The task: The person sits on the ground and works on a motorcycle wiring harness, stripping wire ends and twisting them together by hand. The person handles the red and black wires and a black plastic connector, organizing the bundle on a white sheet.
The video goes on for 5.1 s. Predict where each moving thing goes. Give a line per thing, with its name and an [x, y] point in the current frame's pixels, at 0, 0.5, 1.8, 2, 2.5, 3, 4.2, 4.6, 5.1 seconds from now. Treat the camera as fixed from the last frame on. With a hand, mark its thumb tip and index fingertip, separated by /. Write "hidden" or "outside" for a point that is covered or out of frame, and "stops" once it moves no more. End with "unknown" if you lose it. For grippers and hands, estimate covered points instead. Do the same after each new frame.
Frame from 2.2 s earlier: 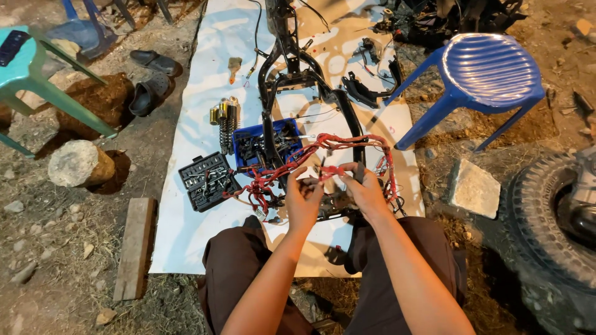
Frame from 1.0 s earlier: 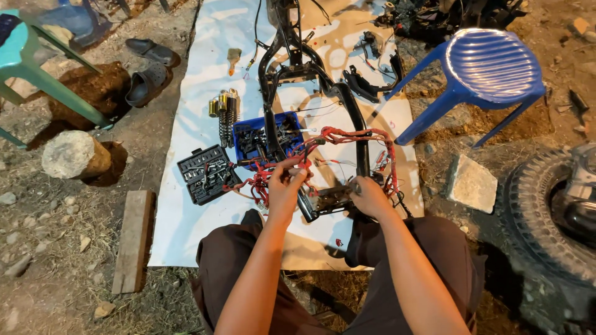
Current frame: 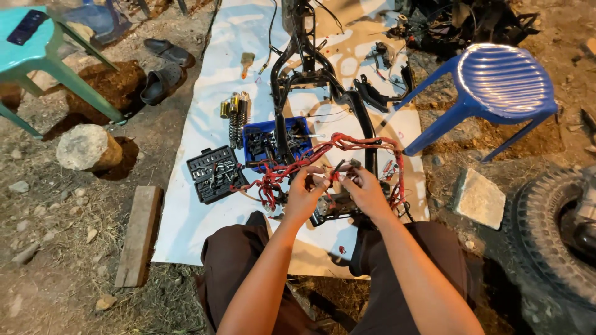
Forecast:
left hand: [327, 183]/[322, 173] [337, 190]/[330, 162] [348, 202]/[344, 200] [352, 202]/[346, 197] [350, 199]/[346, 193] [341, 192]/[342, 185] [339, 189]/[336, 185] [340, 193]/[335, 184] [341, 196]/[338, 183]
right hand: [341, 177]/[340, 171] [341, 174]/[342, 176] [347, 174]/[348, 174] [347, 176]/[348, 171] [351, 189]/[347, 168] [350, 182]/[349, 168] [346, 186]/[346, 179] stops

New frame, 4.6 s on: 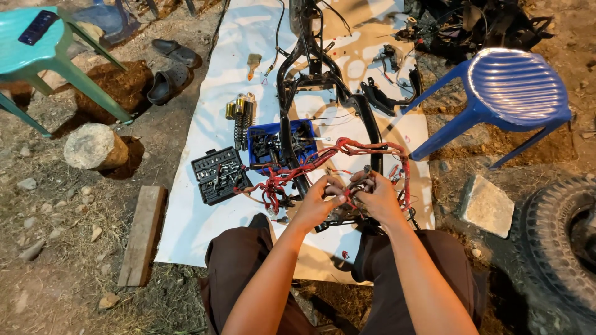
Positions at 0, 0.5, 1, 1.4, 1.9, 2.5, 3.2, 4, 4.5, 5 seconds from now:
left hand: [346, 198]/[341, 188] [347, 201]/[344, 187] [345, 192]/[344, 188] [342, 188]/[337, 185] [347, 200]/[342, 196] [348, 199]/[349, 191] [345, 195]/[337, 181] [336, 186]/[337, 184] [334, 189]/[335, 178] [332, 183]/[332, 180]
right hand: [355, 193]/[353, 182] [351, 190]/[350, 179] [355, 192]/[355, 180] [352, 184]/[352, 183] [355, 180]/[360, 187] [354, 186]/[353, 180] [354, 187]/[354, 183] [350, 185]/[350, 177] [350, 186]/[349, 172] [357, 193]/[354, 190]

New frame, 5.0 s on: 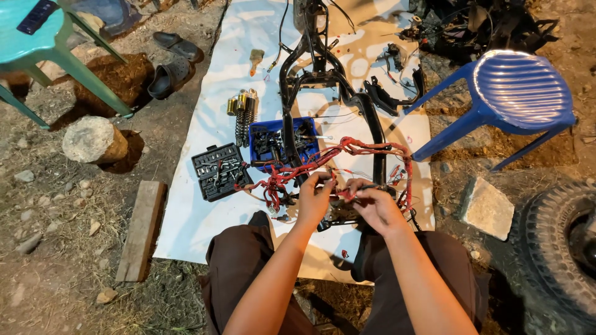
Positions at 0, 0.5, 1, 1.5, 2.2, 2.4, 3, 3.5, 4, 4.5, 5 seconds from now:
left hand: [333, 181]/[334, 179] [339, 183]/[342, 179] [348, 192]/[349, 195] [335, 182]/[339, 184] [347, 190]/[348, 185] [349, 191]/[347, 184] [338, 185]/[339, 185] [353, 212]/[351, 205] [336, 189]/[337, 176] [339, 195]/[336, 182] [338, 184]/[334, 177]
right hand: [359, 192]/[356, 189] [354, 195]/[353, 182] [349, 202]/[347, 179] [349, 200]/[350, 185] [350, 190]/[355, 179] [355, 189]/[356, 179] [367, 173]/[368, 177] [379, 167]/[378, 166] [377, 168]/[374, 166] [380, 168]/[377, 166] [373, 173]/[370, 171]

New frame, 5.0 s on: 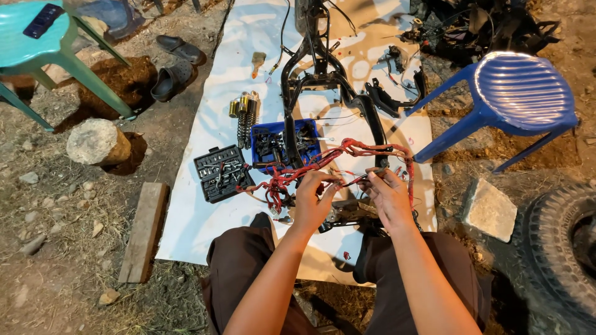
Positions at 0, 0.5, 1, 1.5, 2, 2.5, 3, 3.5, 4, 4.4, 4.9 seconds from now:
red wiring harness: [338, 173] [339, 173] [338, 172] [338, 171] [338, 172] [338, 172] [331, 173] [326, 174] [336, 168] [338, 168] [340, 164]
scrap of red tape: hidden hidden [347, 202] [325, 186] hidden hidden hidden hidden [242, 87] stops
left hand: [339, 185]/[335, 178] [353, 195]/[345, 188] [359, 210]/[356, 199] [333, 188]/[336, 174] [317, 175]/[320, 192] [326, 180]/[320, 174] [252, 157]/[250, 165] [290, 183]/[288, 171] [361, 200]/[366, 187] [364, 193]/[370, 188] [360, 177]/[358, 176]
right hand: [374, 174]/[370, 172] [372, 188]/[367, 189] [364, 199]/[363, 203] [374, 184]/[378, 182] [374, 182]/[376, 179] [373, 182]/[375, 179] [368, 183]/[371, 179] [358, 182]/[362, 178] [361, 196]/[364, 189] [384, 188]/[387, 183] [370, 196]/[372, 189]

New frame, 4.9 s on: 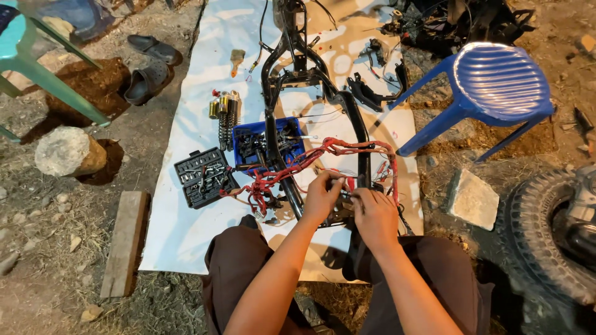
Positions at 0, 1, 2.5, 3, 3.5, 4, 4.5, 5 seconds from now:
left hand: [343, 181]/[341, 180] [347, 211]/[351, 206] [348, 210]/[355, 204] [352, 204]/[352, 198] [339, 184]/[338, 185] [347, 192]/[348, 195] [357, 216]/[353, 212] [347, 194]/[351, 193]
right hand: [353, 202]/[355, 194] [365, 194]/[364, 192] [384, 180]/[382, 175] [363, 192]/[365, 190] [351, 203]/[354, 196] [369, 195]/[368, 184] [365, 192]/[375, 189] [357, 200]/[372, 200]

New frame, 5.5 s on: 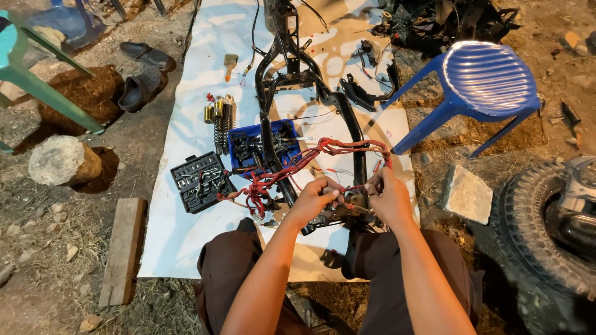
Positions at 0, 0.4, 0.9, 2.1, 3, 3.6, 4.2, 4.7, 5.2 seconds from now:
red wiring harness: [317, 171] [317, 172] [317, 170] [325, 176] [326, 182] [321, 182] [317, 177] stops
left hand: [336, 190]/[337, 189] [342, 219]/[347, 209] [328, 188]/[328, 180] [350, 205]/[349, 202] [367, 203]/[370, 195] [357, 206]/[363, 198] [333, 184]/[336, 177] [334, 182]/[339, 171] [337, 186]/[339, 179]
right hand: [367, 187]/[376, 183] [358, 188]/[372, 185] [352, 208]/[358, 202] [384, 179]/[391, 169] [382, 209]/[386, 204] [376, 195]/[389, 176] [430, 169]/[383, 156] [357, 182]/[353, 172] [343, 184]/[347, 182]

